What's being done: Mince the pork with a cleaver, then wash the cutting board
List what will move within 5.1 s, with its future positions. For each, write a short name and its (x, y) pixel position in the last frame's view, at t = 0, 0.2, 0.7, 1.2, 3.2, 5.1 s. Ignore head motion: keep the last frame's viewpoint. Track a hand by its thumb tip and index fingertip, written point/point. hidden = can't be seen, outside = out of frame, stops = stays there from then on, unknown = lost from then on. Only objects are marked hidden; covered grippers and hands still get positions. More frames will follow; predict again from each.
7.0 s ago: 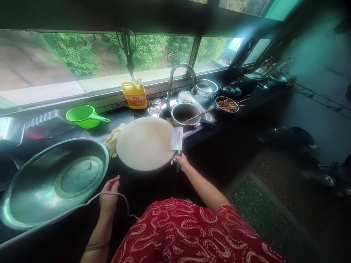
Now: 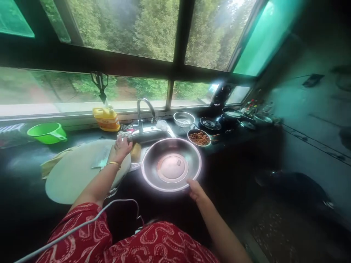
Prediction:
large steel basin: (172, 164) (169, 156) (164, 146) (165, 147) (169, 154) (168, 147)
left hand: (132, 141)/(128, 137) (134, 134)/(130, 129) (136, 123)/(135, 121) (149, 130)/(149, 131) unknown
right hand: (185, 180)/(184, 179) (181, 169)/(180, 168) (175, 156)/(174, 156) (176, 157)/(176, 158) (180, 158)/(180, 163) (181, 152)/(180, 154)

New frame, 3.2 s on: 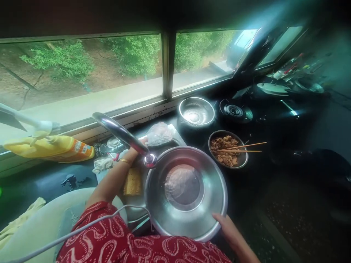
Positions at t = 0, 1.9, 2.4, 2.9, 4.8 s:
large steel basin: (186, 194) (183, 187) (182, 161) (184, 168) (175, 168)
yellow-brown sponge: (133, 182) (133, 182) (133, 182) (133, 182) (171, 193)
right hand: (211, 213)/(208, 212) (211, 204)/(209, 204) (203, 184)/(204, 168) (205, 189)/(209, 170) (194, 175)/(195, 157)

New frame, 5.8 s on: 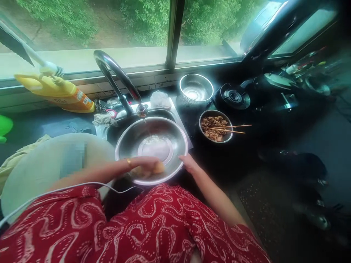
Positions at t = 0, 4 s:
large steel basin: (152, 150) (159, 146)
yellow-brown sponge: (150, 169) (145, 145)
left hand: (152, 170)/(157, 167) (148, 141)/(148, 140)

